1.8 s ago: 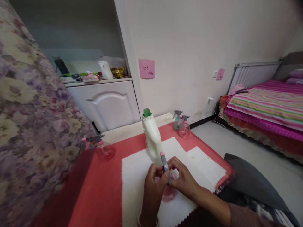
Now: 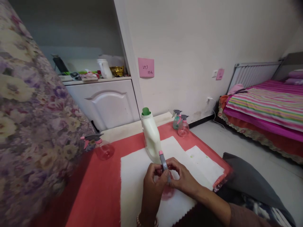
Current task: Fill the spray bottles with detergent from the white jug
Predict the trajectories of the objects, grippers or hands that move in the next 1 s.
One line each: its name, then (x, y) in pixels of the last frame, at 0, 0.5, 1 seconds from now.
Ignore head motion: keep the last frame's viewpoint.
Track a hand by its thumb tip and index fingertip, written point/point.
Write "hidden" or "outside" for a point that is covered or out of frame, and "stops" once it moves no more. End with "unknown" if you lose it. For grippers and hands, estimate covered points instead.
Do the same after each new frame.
left hand: (166, 171)/(165, 172) (165, 170)/(164, 171) (157, 175)/(161, 175)
right hand: (164, 179)/(164, 172) (166, 187)/(162, 169) (171, 186)/(167, 168)

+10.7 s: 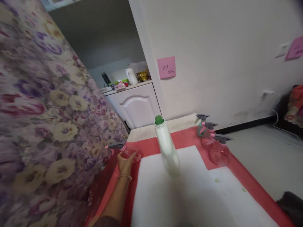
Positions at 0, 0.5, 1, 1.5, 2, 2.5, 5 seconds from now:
clear pink round bottle: (132, 154) (187, 213) (200, 217) (204, 220) (205, 216) (205, 225) (193, 211)
grey and pink spray head with tube: (116, 147) (168, 187) (187, 185) (187, 186) (187, 186) (175, 184) (137, 188)
left hand: (136, 152)/(125, 152) outside/(180, 195) (205, 226)/(195, 193) (202, 209)/(198, 197) (202, 204)/(196, 194) (190, 200)/(187, 189) (132, 199)/(138, 191)

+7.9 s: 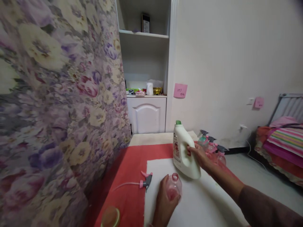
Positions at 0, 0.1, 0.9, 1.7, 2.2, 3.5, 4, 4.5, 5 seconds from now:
clear pink round bottle: (173, 187) (174, 187) (176, 196) stops
white detergent jug with green spout: (185, 152) (189, 153) (246, 200) (250, 194) (247, 191) (249, 191) (249, 191) stops
left hand: (175, 198)/(168, 176) (175, 197)/(168, 176) (179, 201)/(173, 180) (180, 199)/(175, 180) stops
right hand: (188, 149)/(191, 153) (191, 148)/(195, 152) (232, 182)/(216, 168) (229, 181)/(211, 168) (226, 178)/(209, 169) (225, 175)/(209, 166) stops

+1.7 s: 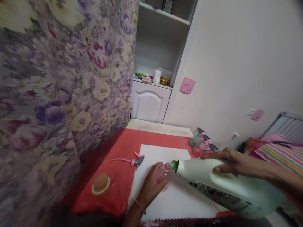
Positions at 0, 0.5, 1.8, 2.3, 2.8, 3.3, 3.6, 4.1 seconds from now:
right hand: (216, 171)/(201, 158) (214, 167)/(199, 158) stops

